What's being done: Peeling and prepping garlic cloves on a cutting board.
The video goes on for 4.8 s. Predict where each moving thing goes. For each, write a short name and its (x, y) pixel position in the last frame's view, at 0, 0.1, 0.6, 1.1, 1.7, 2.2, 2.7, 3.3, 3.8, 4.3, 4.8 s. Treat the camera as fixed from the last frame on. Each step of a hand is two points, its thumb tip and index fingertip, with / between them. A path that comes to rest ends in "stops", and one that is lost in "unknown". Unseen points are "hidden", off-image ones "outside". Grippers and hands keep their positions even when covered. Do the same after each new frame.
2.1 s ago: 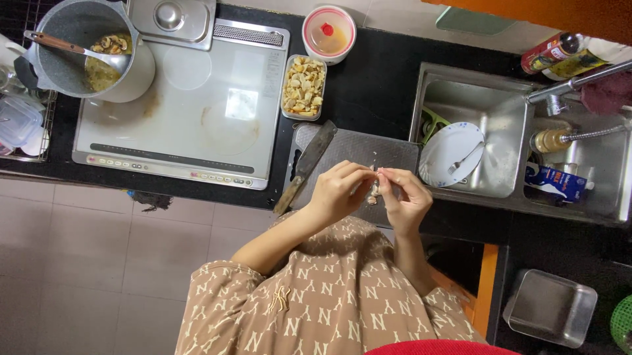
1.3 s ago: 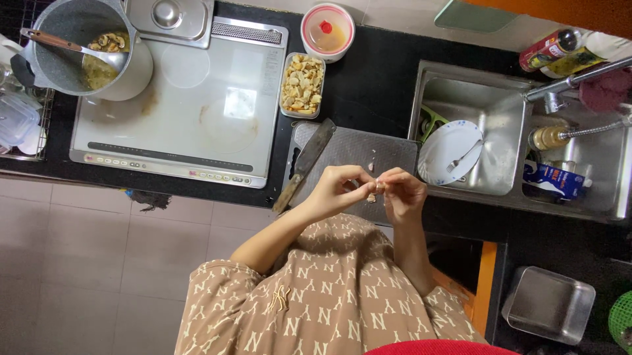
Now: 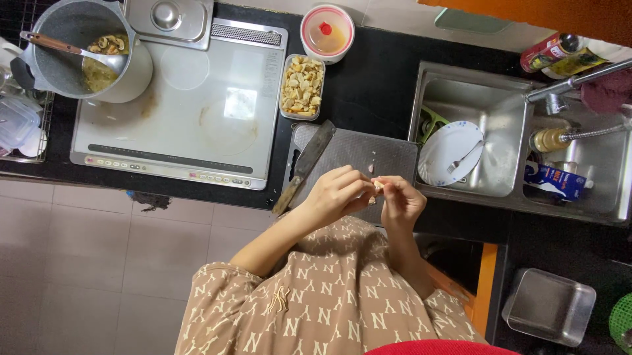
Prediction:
garlic clove: (377, 184) (376, 184) (376, 184) (367, 177) (361, 173) (359, 171) (359, 170) (338, 176) stops
left hand: (370, 200)/(370, 189) (370, 198)/(370, 186) (368, 190)/(368, 182) (360, 179)/(359, 176) (348, 172)/(349, 168) (357, 176)/(355, 174) (353, 171)/(347, 170) (344, 171)/(342, 171) (343, 169)/(347, 163) (308, 176)/(301, 170) (290, 193)/(282, 182)
right hand: (386, 184)/(381, 182) (385, 184)/(381, 180) (379, 188)/(378, 175) (371, 184)/(370, 169) (359, 181)/(364, 165) (360, 180)/(362, 165) (366, 169)/(369, 164) (347, 182)/(349, 165) (399, 156)/(404, 150) (438, 156)/(441, 154) (383, 158)/(388, 153)

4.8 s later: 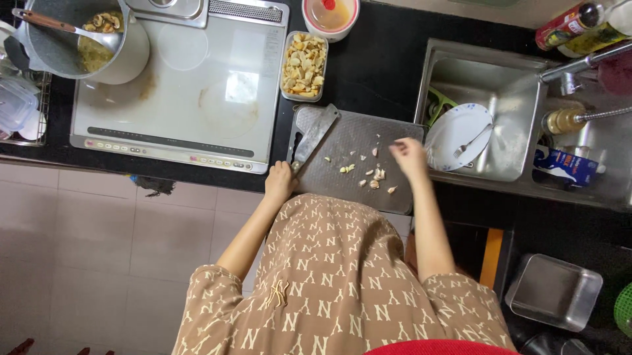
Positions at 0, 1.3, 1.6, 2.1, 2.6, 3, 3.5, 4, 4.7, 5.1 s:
large kitchen knife with wooden handle: (307, 149) (309, 162) (314, 166) (316, 161) (313, 162) (308, 168) (306, 136) (314, 142) stops
garlic clove: hidden hidden hidden hidden hidden hidden (336, 153) (349, 152) (364, 154) (370, 154)
left hand: (296, 181)/(288, 169) (305, 190)/(294, 184) (310, 193)/(300, 185) (307, 186)/(299, 184) (302, 188)/(300, 184) (311, 187)/(301, 180) (306, 169)/(298, 159) (345, 156)/(345, 146) (356, 157)/(364, 152) (363, 157)/(362, 159)
right hand: (392, 147)/(398, 142) (344, 148)/(349, 140) (361, 120)/(364, 124) (372, 116)/(366, 130) (357, 130)/(350, 146) (342, 126)/(337, 144) (334, 155)/(334, 145) (348, 156)/(349, 142) (374, 155)/(367, 151) (379, 153)/(372, 150)

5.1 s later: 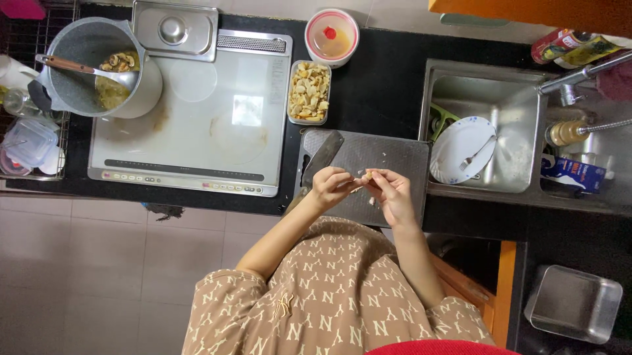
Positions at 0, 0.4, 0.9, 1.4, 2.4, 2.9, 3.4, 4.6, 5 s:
garlic clove: (367, 177) (381, 168) (375, 168) (374, 170) (371, 169) (373, 172) (374, 173) (342, 172) (342, 172)
left hand: (361, 180)/(360, 183) (357, 172)/(354, 172) (366, 173)/(370, 167) (367, 173)/(370, 173) (365, 170)/(365, 168) (365, 172)/(372, 173) (367, 173)/(367, 172) (345, 171)/(341, 170) (365, 171)/(367, 169)
right hand: (376, 175)/(369, 172) (390, 167)/(384, 162) (384, 167)/(378, 162) (381, 168)/(376, 166) (379, 174)/(382, 168) (380, 179)/(390, 176) (380, 178)/(385, 176) (360, 174)/(359, 167) (369, 175)/(368, 169)

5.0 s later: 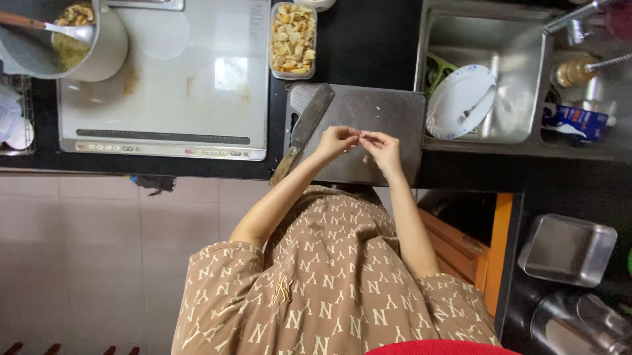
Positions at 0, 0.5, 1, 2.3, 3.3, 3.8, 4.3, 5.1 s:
large kitchen knife with wooden handle: (302, 134) (302, 134) (256, 121) (273, 144) (281, 150) (280, 142) (294, 152) (284, 130)
garlic clove: hidden hidden hidden (326, 113) (326, 133) (326, 143) stops
left hand: (358, 137)/(359, 134) (324, 136)/(326, 129) (278, 159)/(267, 149) (291, 175)/(279, 173) (282, 174)/(279, 175) (292, 177)/(278, 172) (294, 175)/(287, 171) (290, 165)/(277, 156)
right hand: (362, 140)/(360, 134) (449, 112)/(451, 106) (420, 104)/(423, 103) (328, 119)/(330, 110) (295, 92)/(301, 67) (365, 76)/(394, 35) (290, 86)/(299, 62) (318, 118)/(318, 114)

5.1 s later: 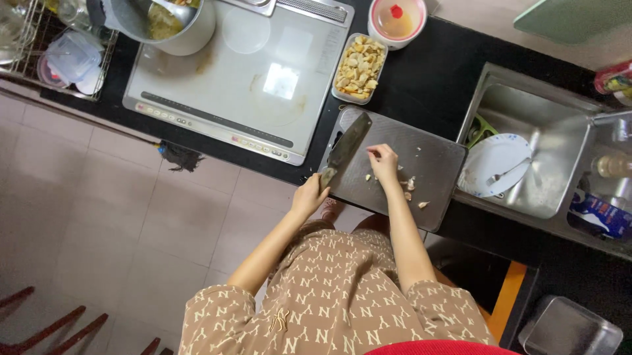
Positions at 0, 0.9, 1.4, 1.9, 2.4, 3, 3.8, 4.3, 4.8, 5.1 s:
large kitchen knife with wooden handle: (339, 158) (325, 151) stops
garlic clove: (368, 177) (395, 205) (397, 207) (394, 212) (392, 213) (392, 215) (389, 214) (388, 213) (388, 210) (389, 208)
left hand: (330, 189)/(319, 176) (387, 214)/(391, 206) (386, 214)/(391, 208) (385, 217)/(387, 211) (385, 217)/(388, 212) (385, 220)/(389, 215) (384, 220)/(385, 215) (383, 221)/(381, 214) (383, 219)/(381, 213) (379, 207)/(380, 202)
right hand: (367, 151)/(368, 148) (400, 205)/(399, 197) (400, 212)/(401, 199) (402, 216)/(400, 209) (401, 216)/(400, 210) (401, 217)/(400, 211) (402, 217)/(399, 213) (397, 219)/(394, 210) (400, 217)/(393, 210) (406, 218)/(402, 207)

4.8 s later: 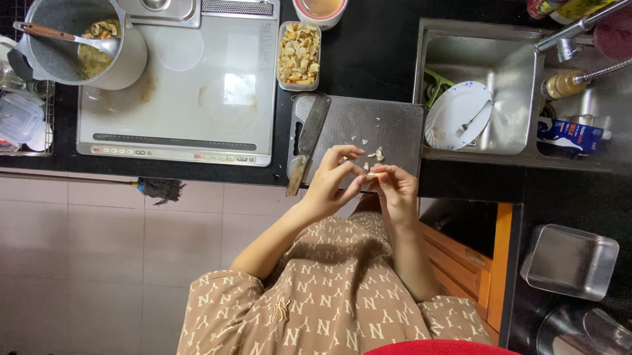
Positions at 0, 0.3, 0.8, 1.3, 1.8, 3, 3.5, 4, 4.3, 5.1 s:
garlic clove: (372, 177) (373, 175) (370, 173) (368, 175) (367, 173) hidden (307, 170) stops
left hand: (363, 180)/(360, 175) (356, 170)/(355, 165) (359, 176)/(358, 169) (360, 178)/(358, 171) (361, 180)/(359, 176) (342, 163)/(341, 160) (346, 174)/(349, 168) (276, 150)/(277, 144) (260, 145)/(263, 143) (307, 153)/(304, 147)
right hand: (381, 175)/(373, 172) (386, 174)/(379, 165) (375, 173)/(370, 160) (375, 175)/(373, 172) (373, 172)/(370, 169) (352, 163)/(349, 156) (353, 169)/(352, 165) (411, 129)/(415, 123) (443, 129)/(441, 124) (463, 131)/(460, 132)

